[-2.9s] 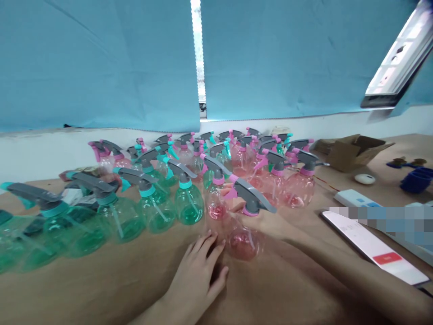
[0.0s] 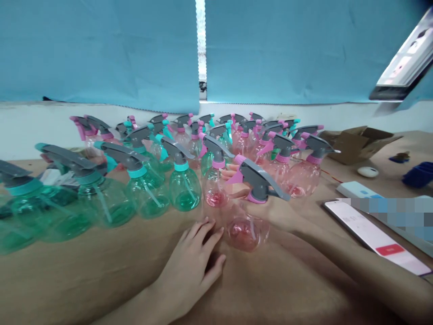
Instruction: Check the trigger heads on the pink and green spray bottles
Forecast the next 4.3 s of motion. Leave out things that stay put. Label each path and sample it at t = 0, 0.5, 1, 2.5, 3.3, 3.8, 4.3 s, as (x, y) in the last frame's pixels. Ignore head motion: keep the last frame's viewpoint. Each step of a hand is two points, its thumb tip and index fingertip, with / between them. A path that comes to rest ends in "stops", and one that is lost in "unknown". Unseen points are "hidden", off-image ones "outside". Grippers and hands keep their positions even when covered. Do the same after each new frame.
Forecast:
right hand: (236, 203)/(229, 191) (236, 202)/(240, 206) (246, 204)/(240, 196) (234, 200)/(231, 193) (234, 200)/(239, 204) (243, 201)/(237, 196) (244, 202)/(239, 197)

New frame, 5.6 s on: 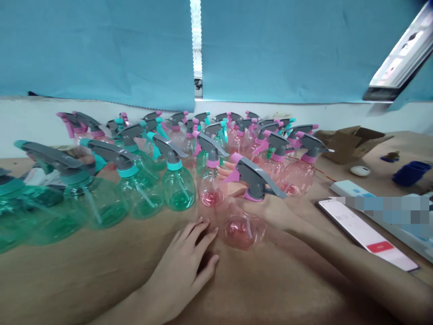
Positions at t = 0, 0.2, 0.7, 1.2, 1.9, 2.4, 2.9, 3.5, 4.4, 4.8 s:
pink spray bottle with grey trigger head: (248, 212) (247, 212) (248, 212) (250, 210) (248, 210) (250, 210) (252, 189) (244, 173) (245, 167) (245, 167)
left hand: (213, 255)/(218, 233) (214, 256)/(218, 233) (214, 255)/(219, 232) (213, 255)/(219, 233) (215, 255)/(219, 233) (214, 255)/(218, 233) (213, 253)/(218, 233) (211, 254)/(218, 231) (249, 251)/(262, 234) (261, 245)/(276, 231)
right hand: (233, 202)/(230, 193) (233, 202)/(230, 194) (239, 203)/(231, 197) (240, 203)/(227, 193) (232, 199)/(235, 185) (237, 223)/(246, 194) (245, 198)/(257, 182) (237, 176)/(247, 161) (275, 169)/(283, 159) (265, 166)/(278, 161)

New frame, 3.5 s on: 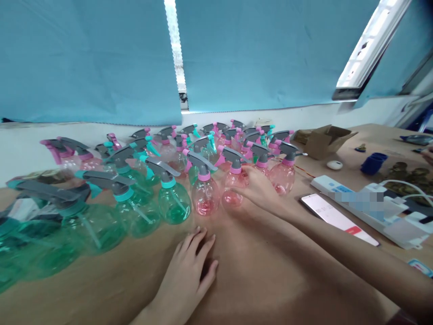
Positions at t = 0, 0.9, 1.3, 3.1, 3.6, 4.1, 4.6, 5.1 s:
pink spray bottle with grey trigger head: (260, 168) (261, 171) (259, 171) (242, 236) (237, 227) stops
left hand: (212, 262)/(216, 239) (245, 254)/(255, 237) (255, 247)/(266, 232) (212, 281)/(216, 242) (211, 280)/(216, 242) (213, 284)/(217, 245) stops
right hand: (229, 186)/(236, 170) (261, 175)/(268, 165) (252, 173)/(263, 166) (239, 229)/(253, 233) (233, 217)/(236, 221) (226, 218)/(220, 213) (224, 217)/(224, 220) (222, 217)/(224, 222)

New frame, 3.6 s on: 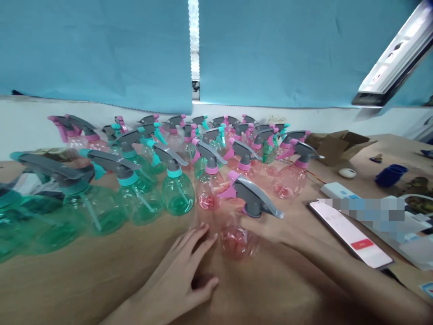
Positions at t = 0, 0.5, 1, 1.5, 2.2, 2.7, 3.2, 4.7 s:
right hand: (240, 214)/(244, 219) (232, 214)/(226, 208) (231, 212)/(230, 216) (229, 213)/(230, 218) (231, 213)/(234, 219) (241, 213)/(248, 214) (230, 207)/(230, 207) (231, 209)/(230, 204)

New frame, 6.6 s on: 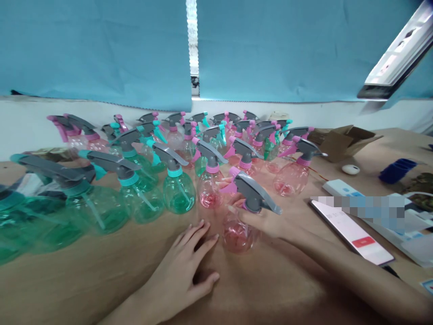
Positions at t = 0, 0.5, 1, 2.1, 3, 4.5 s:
pink spray bottle with grey trigger head: (244, 218) (248, 221) (245, 217) (247, 217) (246, 217) (247, 208)
right hand: (231, 208)/(233, 204) (239, 207)/(247, 211) (235, 205)/(234, 203) (232, 205)/(234, 204) (234, 206)/(238, 206) (228, 220)/(240, 217)

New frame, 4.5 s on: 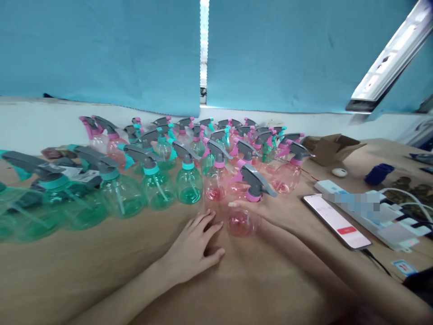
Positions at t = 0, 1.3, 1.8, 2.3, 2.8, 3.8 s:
pink spray bottle with grey trigger head: (247, 207) (251, 175) (249, 173) (245, 170) stops
pink spray bottle with grey trigger head: (290, 171) (290, 171) (290, 171) (290, 171) (294, 170) (215, 226)
left hand: (221, 252)/(223, 225) (258, 229)/(263, 216) (260, 225)/(264, 212) (268, 222)/(270, 208) (273, 219)/(275, 208) (219, 253)/(210, 207)
right hand: (234, 200)/(243, 200) (265, 167)/(271, 160) (263, 164)/(270, 157) (305, 173)/(305, 175) (289, 173)/(293, 162) (209, 245)/(211, 208)

